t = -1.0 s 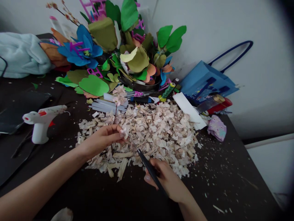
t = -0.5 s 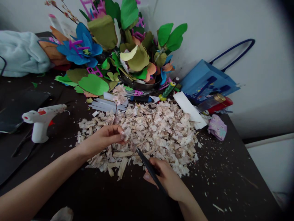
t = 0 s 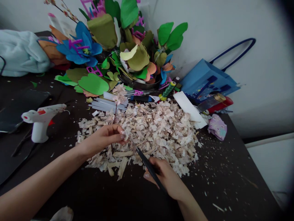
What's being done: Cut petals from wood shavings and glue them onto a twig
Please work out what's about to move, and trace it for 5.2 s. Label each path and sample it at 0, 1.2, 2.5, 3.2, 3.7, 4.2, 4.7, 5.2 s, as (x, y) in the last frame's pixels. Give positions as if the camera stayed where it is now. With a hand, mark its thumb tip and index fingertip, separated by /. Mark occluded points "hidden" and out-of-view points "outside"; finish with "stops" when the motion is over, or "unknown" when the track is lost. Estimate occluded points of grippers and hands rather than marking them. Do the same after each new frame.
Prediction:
small wood shaving petal: (124, 134) (125, 134) (123, 134) (121, 130) (120, 129) (121, 130) stops
left hand: (127, 135)/(124, 138) (126, 136)/(123, 137) (127, 132)/(123, 135) (123, 128)/(120, 131) (123, 126)/(120, 130) (124, 128)/(122, 132) stops
right hand: (144, 173)/(149, 175) (143, 172)/(149, 174) (141, 173)/(152, 173) (142, 174)/(152, 171) (142, 176)/(151, 169) stops

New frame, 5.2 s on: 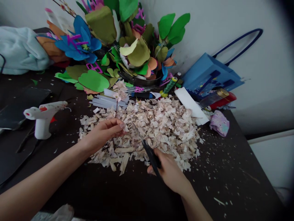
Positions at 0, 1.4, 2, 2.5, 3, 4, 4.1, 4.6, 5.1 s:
black-handled scissors: (146, 146) (157, 136) (159, 139) (159, 139) (158, 140) (148, 142) (144, 144) (138, 148) (138, 149)
small wood shaving petal: (124, 128) (135, 143) (142, 156) (141, 156) (141, 157) (132, 135) (129, 131) (126, 125) (126, 127)
left hand: (125, 125)/(123, 128) (135, 141)/(134, 142) (142, 156)/(142, 156) (143, 160)/(141, 161) (143, 155)/(141, 159) (132, 133)/(129, 137) (129, 129)/(127, 133) (124, 124)/(123, 126) (126, 124)/(124, 128)
right hand: (149, 168)/(153, 163) (146, 158)/(150, 156) (144, 161)/(149, 155) (144, 162)/(148, 155) (144, 162)/(148, 155) (148, 166)/(144, 164) (145, 167)/(143, 166) (140, 171)/(141, 173) (140, 173)/(141, 174)

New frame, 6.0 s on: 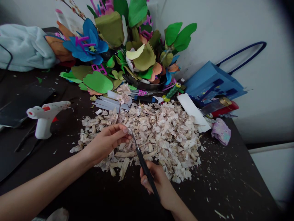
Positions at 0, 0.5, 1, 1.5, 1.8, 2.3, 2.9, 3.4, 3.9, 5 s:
black-handled scissors: (139, 152) (139, 153) (139, 153) (139, 152) (139, 153) (139, 156) (138, 156) (139, 157) (149, 147) (153, 143)
small wood shaving petal: (129, 131) (129, 131) (128, 131) (128, 131) (128, 132) (127, 133) (126, 134) (124, 135) (128, 147) (139, 169)
left hand: (129, 129)/(127, 132) (129, 129)/(127, 132) (128, 129)/(126, 132) (130, 131)/(127, 133) (131, 133)/(127, 135) (130, 134)/(128, 136) (129, 135)/(126, 137) (127, 137)/(124, 137) (131, 149)/(128, 149) (141, 173)/(137, 173)
right hand: (140, 176)/(143, 179) (138, 177)/(143, 179) (138, 177)/(144, 180) (138, 177)/(145, 180) (138, 178)/(144, 181) (143, 181)/(143, 183) (140, 180)/(143, 183) (138, 182)/(146, 182) (145, 172)/(147, 170) (140, 172)/(145, 163)

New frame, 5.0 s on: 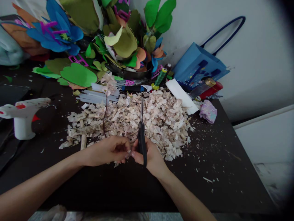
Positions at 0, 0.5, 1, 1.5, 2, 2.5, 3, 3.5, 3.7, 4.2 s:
black-handled scissors: (142, 128) (146, 126) (141, 128) (151, 125) (147, 125) (153, 125) (153, 125) (132, 138) (130, 138) (130, 140)
small wood shaving petal: (130, 153) (130, 153) (130, 155) (134, 149) (133, 150) (133, 147) (130, 141) (117, 123) (116, 121) (115, 120)
left hand: (132, 156)/(128, 156) (132, 155)/(128, 154) (132, 156)/(129, 155) (137, 150)/(131, 150) (136, 150)/(132, 150) (136, 146)/(132, 146) (132, 140)/(130, 140) (118, 124)/(117, 124) (115, 122)/(114, 121) (115, 121)/(113, 120)
right hand: (130, 155)/(135, 147) (132, 153)/(139, 145) (132, 156)/(136, 147) (135, 148)/(140, 142) (134, 150)/(139, 144) (136, 146)/(142, 141) (138, 146)/(142, 143) (133, 163)/(136, 161) stops

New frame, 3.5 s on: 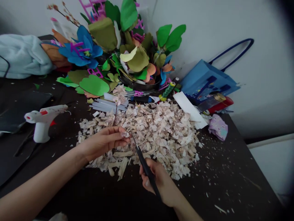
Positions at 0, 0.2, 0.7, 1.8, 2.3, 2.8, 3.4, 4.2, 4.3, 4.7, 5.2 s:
small wood shaving petal: (126, 134) (125, 132) (124, 131) (123, 131) (122, 131) (122, 131) (121, 130) (121, 132) stops
right hand: (140, 180)/(142, 177) (140, 179)/(142, 178) (139, 181)/(142, 179) (137, 179)/(143, 179) (138, 179)/(144, 178) (137, 178)/(143, 177) (140, 181)/(146, 174) (141, 178)/(147, 171) (140, 178)/(146, 170) (139, 176)/(144, 170) (143, 180)/(144, 178)

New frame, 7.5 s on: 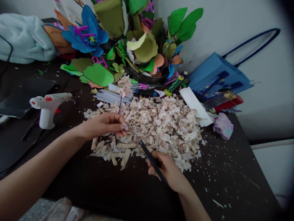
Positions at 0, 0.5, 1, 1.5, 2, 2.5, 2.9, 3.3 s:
black-handled scissors: (143, 146) (152, 138) (166, 133) (169, 133) (168, 131) (165, 130) (167, 130) (148, 134)
small wood shaving petal: (125, 127) (131, 128) (142, 144) (146, 149) (147, 151) (147, 156) (146, 150) (143, 138)
left hand: (129, 128)/(126, 130) (131, 127)/(130, 130) (141, 142)/(142, 145) (145, 147)/(145, 151) (145, 143)/(144, 151) (146, 154)/(142, 156) (146, 150)/(142, 152) (142, 137)/(138, 141)
right hand: (145, 169)/(150, 167) (149, 159)/(152, 157) (148, 155)/(154, 148) (148, 153)/(155, 147) (151, 154)/(154, 148) (151, 155)/(153, 149) (152, 150)/(154, 147) (154, 149)/(156, 144)

